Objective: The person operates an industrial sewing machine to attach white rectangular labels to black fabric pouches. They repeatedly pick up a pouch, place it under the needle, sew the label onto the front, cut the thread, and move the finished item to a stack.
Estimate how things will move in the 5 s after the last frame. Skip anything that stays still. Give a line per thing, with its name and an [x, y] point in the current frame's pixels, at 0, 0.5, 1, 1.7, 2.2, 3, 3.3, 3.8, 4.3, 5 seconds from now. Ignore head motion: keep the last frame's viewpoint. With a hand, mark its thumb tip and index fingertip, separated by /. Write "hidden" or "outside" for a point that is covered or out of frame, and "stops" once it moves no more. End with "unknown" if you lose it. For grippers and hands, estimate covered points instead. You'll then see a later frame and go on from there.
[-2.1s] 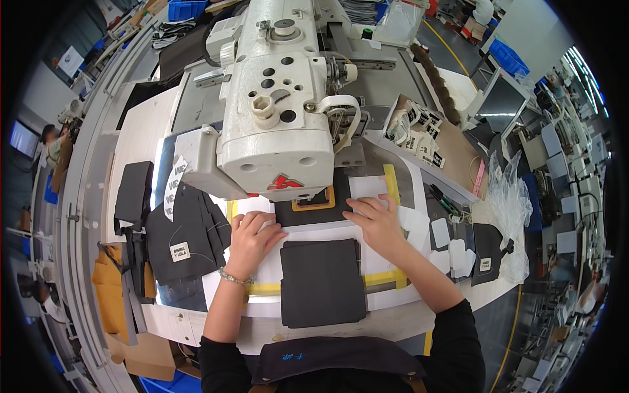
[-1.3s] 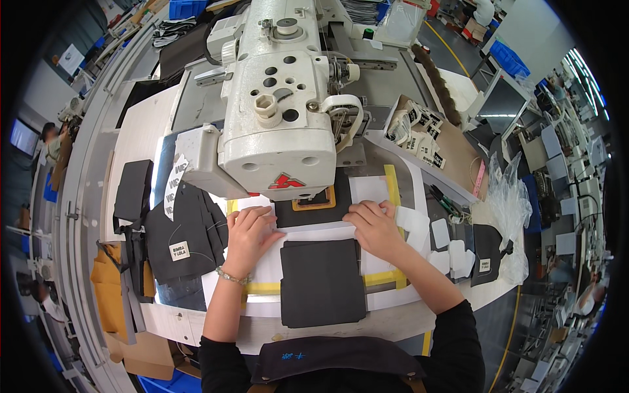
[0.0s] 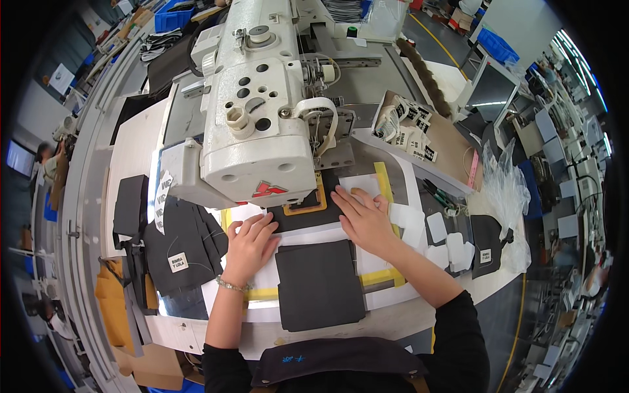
white printed brand label: hidden hidden hidden hidden hidden hidden hidden [426, 151] [362, 197] [304, 202]
left hand: [276, 239]/[274, 225] [275, 240]/[276, 223] [275, 239]/[275, 231] [274, 238]/[275, 233] [274, 239]/[275, 233] [272, 238]/[271, 233] [271, 238]/[272, 232] [272, 238]/[272, 233] [279, 238]/[282, 233] [311, 240]/[300, 211]
right hand: [344, 219]/[337, 198] [342, 218]/[337, 200] [348, 232]/[342, 219] [350, 233]/[342, 219] [351, 234]/[342, 219] [433, 182]/[431, 177] [422, 161]/[424, 151] [424, 152]/[426, 148] [368, 194]/[369, 193] [308, 193]/[311, 192]

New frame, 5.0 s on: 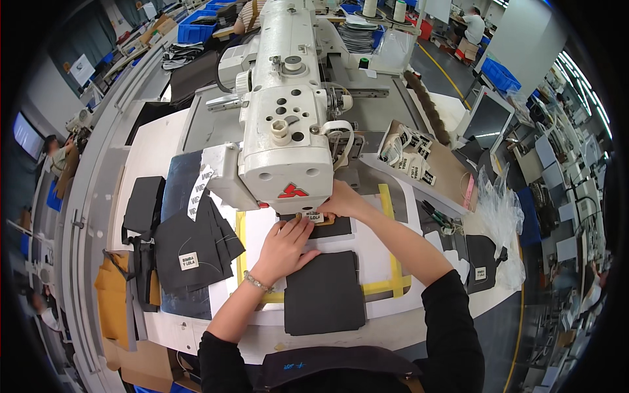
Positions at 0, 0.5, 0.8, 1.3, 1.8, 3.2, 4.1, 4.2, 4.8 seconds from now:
black fabric pouch panel: [319, 222] [322, 223] [324, 226] [309, 227] [308, 228] [314, 227] [312, 217] [312, 217] [299, 225]
white printed brand label: [313, 216] [315, 215] [318, 216] [307, 217] [307, 219] [310, 219] hidden hidden [296, 218]
left hand: [317, 251]/[309, 224] [327, 251]/[311, 218] [329, 251]/[313, 216] [301, 243]/[296, 217] [304, 239]/[291, 211] [296, 234]/[291, 212] [290, 222]/[285, 213] [290, 222]/[285, 212] [275, 231]/[274, 218]
right hand: [317, 209]/[319, 208] [317, 206]/[321, 205] [316, 209]/[321, 208] [326, 238]/[313, 220] [321, 235]/[308, 219] [332, 237]/[318, 222] [330, 223]/[320, 208] [332, 222]/[323, 208] [327, 238]/[315, 230]

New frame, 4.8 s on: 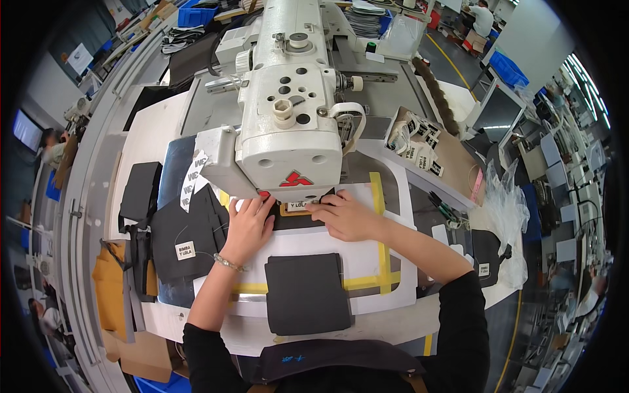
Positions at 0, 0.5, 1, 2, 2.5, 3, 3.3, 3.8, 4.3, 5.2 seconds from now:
black fabric pouch panel: [300, 213] [305, 214] [305, 215] [310, 212] [312, 209] [307, 202] [302, 201] [315, 205] [315, 204] [314, 243]
white printed brand label: [297, 205] [304, 206] [301, 206] [304, 207] [304, 203] [308, 203] [311, 202] [315, 202] [316, 200] [317, 253]
left hand: [274, 219]/[274, 206] [289, 222]/[298, 211] [291, 220]/[299, 211] [290, 218]/[302, 210] [287, 216]/[301, 209] [282, 211]/[289, 203] [275, 216]/[277, 203] [280, 227]/[283, 221] [286, 225]/[290, 217] [288, 269]/[294, 263]
right hand: [328, 227]/[316, 218] [330, 227]/[319, 219] [329, 223]/[319, 217] [330, 224]/[327, 218] [330, 217]/[329, 214] [327, 207]/[326, 205] [326, 212]/[330, 208] [355, 225]/[351, 219] [350, 219]/[345, 215] [371, 244]/[374, 241]

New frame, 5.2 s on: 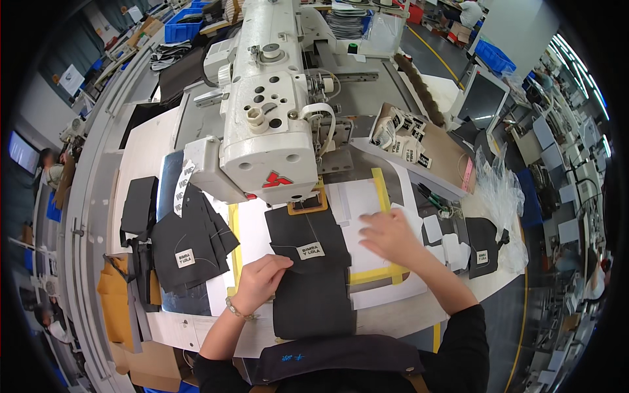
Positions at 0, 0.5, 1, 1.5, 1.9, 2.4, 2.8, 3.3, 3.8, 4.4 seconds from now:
black fabric pouch panel: [307, 242] [306, 242] [281, 258] [290, 264] [294, 272] [264, 247] [184, 242] stops
white printed brand label: [310, 252] [309, 250] [290, 264] [304, 270] [307, 280] [236, 265] [185, 249] [184, 256] stops
thread snips: [429, 196] [433, 198] [411, 191] [316, 222] [313, 223] [372, 200] [415, 183] [427, 192] stops
left hand: [285, 269]/[289, 263] [277, 266]/[290, 260] [294, 293]/[305, 285] [313, 308]/[325, 297] [309, 307]/[321, 302] [241, 234]/[245, 230] [154, 267]/[161, 266] [164, 271]/[152, 258] [267, 245]/[268, 234] [315, 246]/[318, 239]
right hand: [364, 240]/[367, 236] [436, 209]/[441, 201] [408, 201]/[406, 180] [333, 223]/[318, 218] [329, 225]/[312, 220] [380, 208]/[373, 191] [420, 189]/[417, 171] [435, 199]/[431, 185] [422, 217]/[422, 206] [412, 238]/[417, 228]

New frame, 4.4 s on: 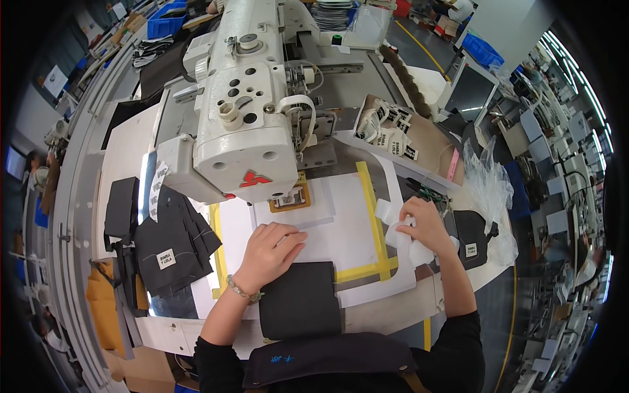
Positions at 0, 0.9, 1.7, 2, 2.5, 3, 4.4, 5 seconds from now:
white backing patch: [409, 225] [345, 249] [298, 226] [302, 226] [290, 217] [294, 205] [289, 199] [289, 199]
left hand: [299, 244]/[302, 237] [328, 263]/[331, 237] [286, 236]/[286, 235] [293, 237]/[293, 231] [289, 241]/[282, 211] [301, 239]/[291, 213] [312, 278]/[312, 274] [306, 280]/[308, 276]
right hand: [399, 233]/[404, 222] [354, 247]/[360, 246] [414, 205]/[421, 195] [319, 250]/[313, 229] [307, 241]/[303, 215] [307, 236]/[304, 213] [346, 290]/[342, 280] [341, 296]/[337, 283]

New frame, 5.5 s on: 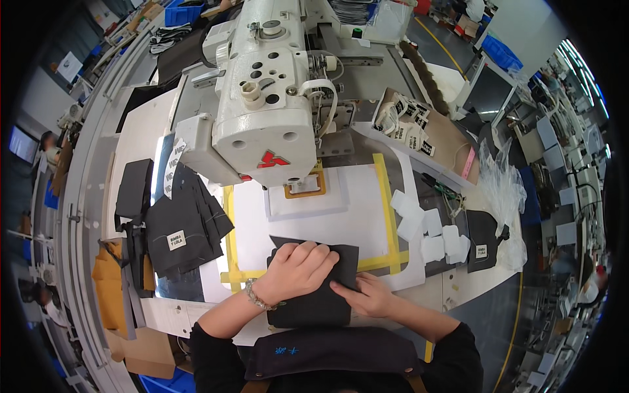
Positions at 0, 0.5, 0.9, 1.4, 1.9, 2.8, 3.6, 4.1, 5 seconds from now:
black fabric pouch panel: [316, 266] [362, 209] [355, 199] [313, 198] [309, 199] [304, 190] stops
left hand: [323, 261]/[331, 253] [330, 243]/[338, 232] [316, 231]/[325, 222] [279, 226]/[286, 214] [277, 231]/[286, 219] [279, 224]/[272, 213] [279, 224]/[277, 215] [277, 225]/[281, 210] [275, 227]/[279, 217]
right hand: [343, 296]/[329, 287] [376, 234]/[389, 198] [366, 228]/[386, 185] [343, 220]/[337, 199] [336, 229]/[333, 206] [340, 215]/[334, 206] [343, 218]/[339, 208] [339, 204]/[336, 184] [350, 222]/[346, 210]

